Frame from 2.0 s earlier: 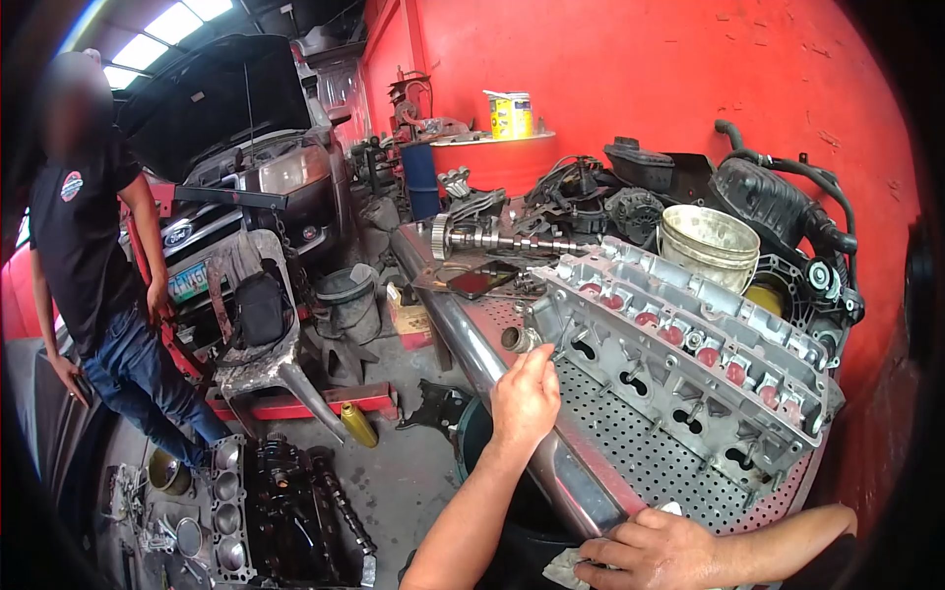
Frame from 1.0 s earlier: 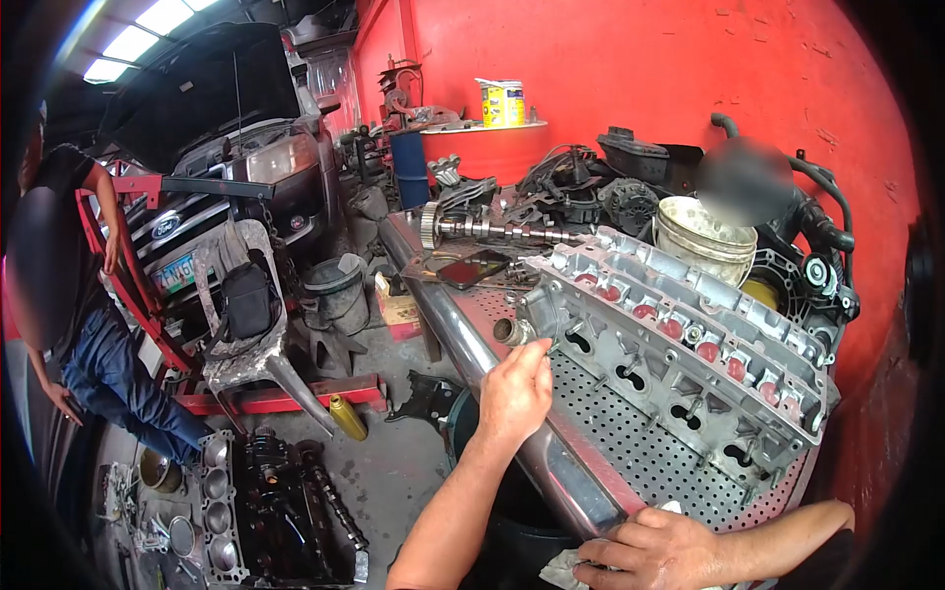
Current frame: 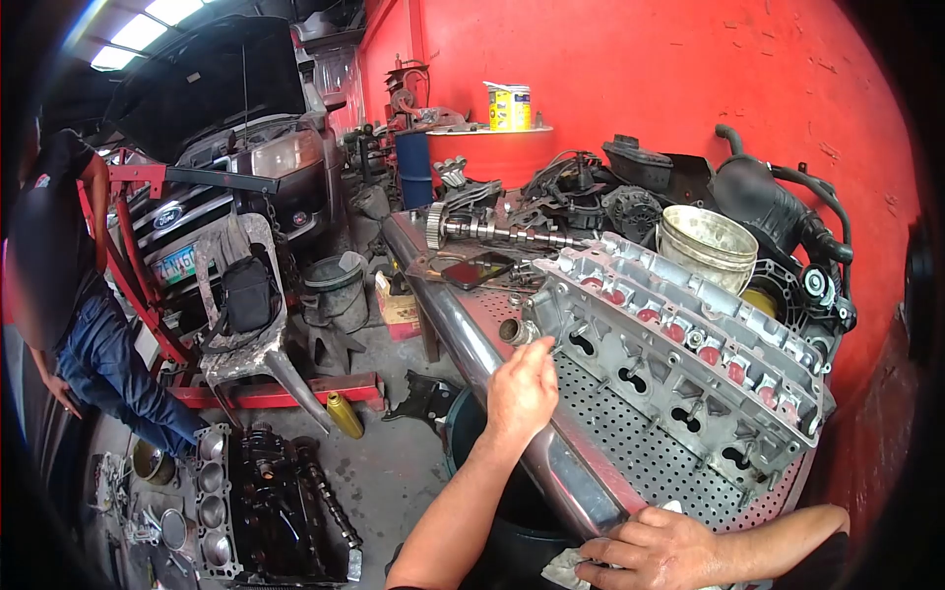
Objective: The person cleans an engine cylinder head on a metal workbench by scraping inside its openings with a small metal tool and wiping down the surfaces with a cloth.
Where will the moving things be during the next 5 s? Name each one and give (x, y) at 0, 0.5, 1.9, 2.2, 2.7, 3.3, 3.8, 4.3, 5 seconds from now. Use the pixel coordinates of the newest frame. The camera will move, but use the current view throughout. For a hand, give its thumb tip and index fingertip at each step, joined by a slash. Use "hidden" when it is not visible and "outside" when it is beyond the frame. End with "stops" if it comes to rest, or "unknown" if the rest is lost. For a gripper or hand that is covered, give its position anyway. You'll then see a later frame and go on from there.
dirty white cloth: (564, 569) (563, 570) (561, 568) (563, 571) (853, 217) (869, 190) hidden hidden (849, 194)
right hand: (612, 579)/(588, 566) (614, 580)/(589, 568) (612, 578)/(586, 566) (609, 582)/(588, 574) (878, 269)/(888, 233) (871, 208)/(875, 195) unknown

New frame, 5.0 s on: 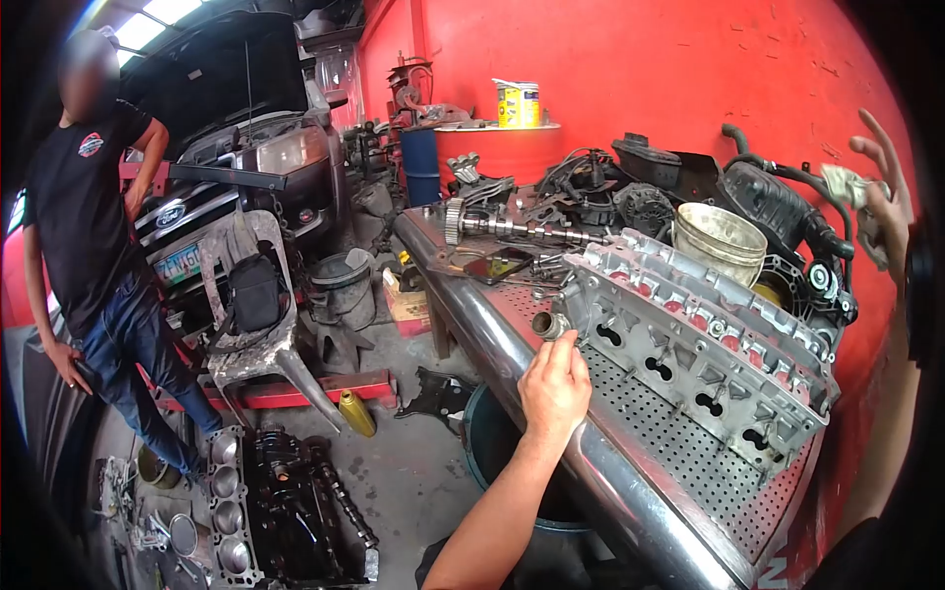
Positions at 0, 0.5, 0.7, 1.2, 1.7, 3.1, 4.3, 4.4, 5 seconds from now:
small metal scraping tool: (577, 339) (584, 341) (586, 341) (581, 337) (584, 326) (551, 346) (577, 338) (585, 331) (584, 331)
dirty white cloth: (853, 198) (623, 543) (605, 530) (604, 526) (596, 522) (658, 354) (619, 380) stops
left hand: (574, 352)/(573, 333) (574, 351)/(576, 332) (574, 352)/(577, 332) (574, 348)/(574, 330) (573, 349)/(572, 332) (551, 364)/(546, 345) (567, 341)/(566, 330) (578, 343)/(578, 332) (575, 341)/(578, 332)
right hand: (856, 180)/(860, 119) outside outside/(551, 585) outside/(558, 580) (575, 578)/(555, 573) (603, 338)/(609, 323) (618, 404)/(618, 386) (621, 405)/(622, 387) (620, 401)/(629, 371)

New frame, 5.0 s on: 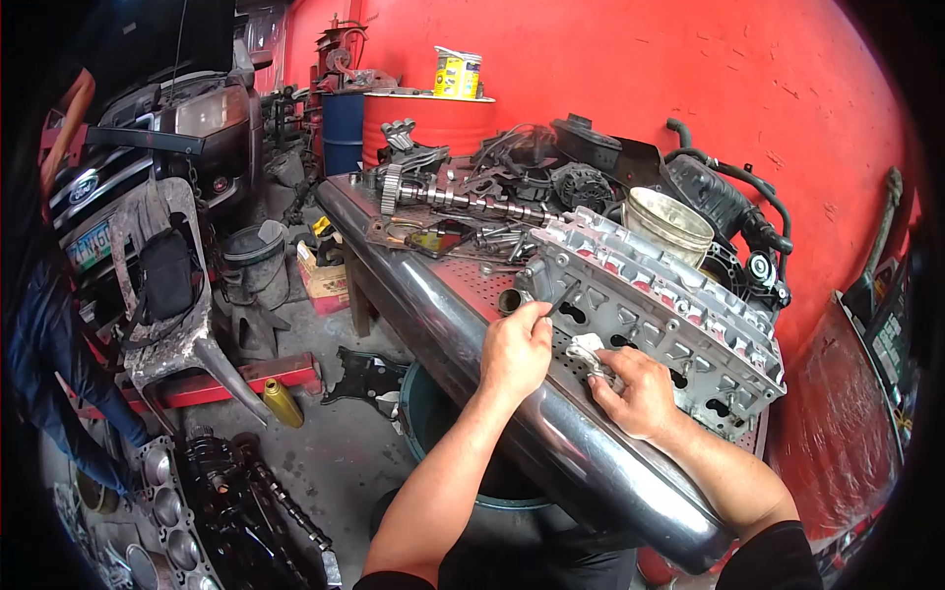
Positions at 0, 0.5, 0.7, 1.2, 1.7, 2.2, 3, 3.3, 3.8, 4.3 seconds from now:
small metal scraping tool: (552, 310) (553, 311) (556, 308) (551, 310) hidden hidden hidden hidden (521, 339) (501, 405)
dirty white cloth: (589, 355) (594, 355) (596, 354) (595, 355) (589, 359) (585, 358) (585, 358) (585, 357) (578, 302) (650, 322)
left hand: (545, 320)/(545, 310) (543, 328)/(543, 317) (550, 322)/(550, 311) (545, 316)/(545, 301) (547, 323)/(551, 297) (535, 293)/(548, 274) (540, 325)/(536, 317) (544, 325)/(544, 312) (513, 361)/(511, 346) (496, 434)/(490, 420)
right hand: (597, 379)/(602, 349) (599, 378)/(603, 350) (601, 377)/(604, 348) (602, 375)/(605, 345) (603, 377)/(602, 347) (605, 375)/(601, 343) (607, 373)/(599, 339) (608, 372)/(600, 339) (608, 343)/(593, 307) (580, 311)/(576, 280)

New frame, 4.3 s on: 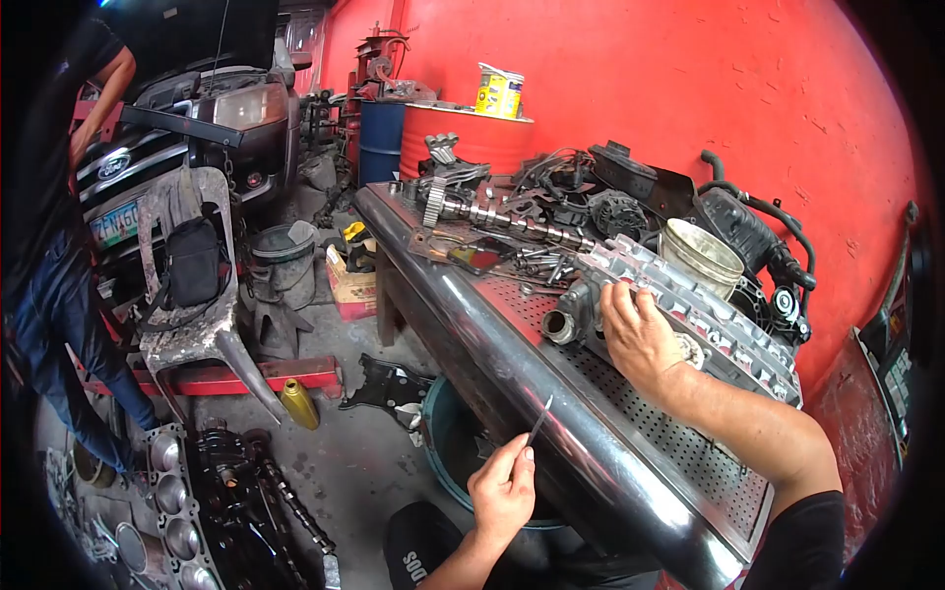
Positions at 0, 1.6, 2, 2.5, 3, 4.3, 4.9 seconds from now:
small metal scraping tool: (537, 423) (480, 528) (491, 534) (496, 535) (504, 534) hidden hidden
dirty white cloth: (684, 351) (635, 417) (648, 420) (661, 422) (672, 408) (707, 447) (709, 451)
left hand: (530, 452)/(525, 437) (487, 533)/(485, 529) (488, 546)/(479, 542) (493, 542)/(485, 542) stops
right hand: (618, 337)/(617, 306) (640, 430)/(633, 407) (630, 450)/(628, 422) (648, 452)/(645, 421) (671, 425)/(667, 390) (647, 477)/(636, 455) (644, 482)/(633, 460)

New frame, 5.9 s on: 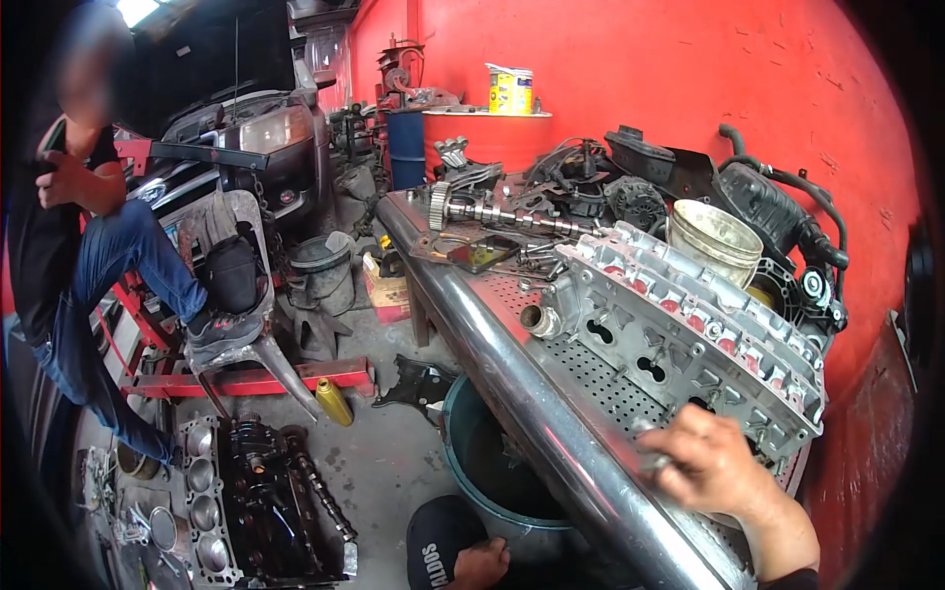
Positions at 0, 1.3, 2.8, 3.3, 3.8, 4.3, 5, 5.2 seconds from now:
small metal scraping tool: hidden hidden (620, 400) (458, 516) (465, 510) (470, 508) (539, 374) (561, 349)
dirty white cloth: (653, 450) (702, 469) (656, 419) (704, 397) (671, 448) (682, 410) (679, 420) (683, 419)
left hand: (507, 550)/(498, 549) (660, 383)/(650, 372) (631, 427)/(640, 405) (466, 521)/(475, 512) (470, 518)/(481, 513) (473, 519)/(484, 514) (521, 405)/(523, 390) (560, 341)/(557, 334)

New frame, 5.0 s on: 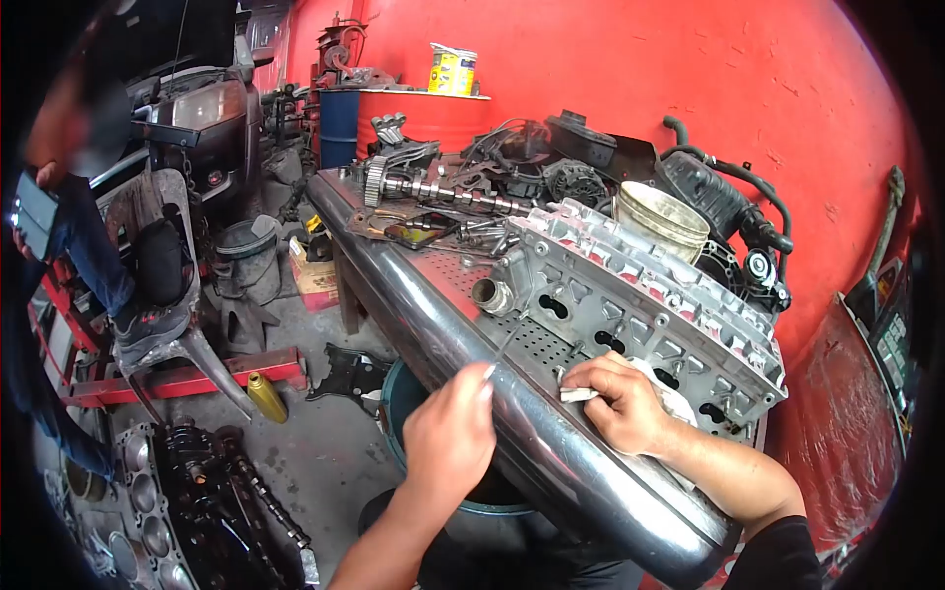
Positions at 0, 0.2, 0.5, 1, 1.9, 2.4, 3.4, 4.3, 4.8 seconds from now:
small metal scraping tool: (502, 351) (522, 323) (546, 288) (548, 288) (545, 284) (539, 304) (557, 290) (550, 286) (535, 276)
left hand: (485, 385)/(485, 369) (517, 316)/(513, 309) (523, 304)/(515, 303) (519, 313)/(515, 306) (519, 302)/(511, 302) (518, 303)/(511, 302) (533, 306)/(526, 297) (522, 303)/(515, 303) (519, 296)/(510, 294)

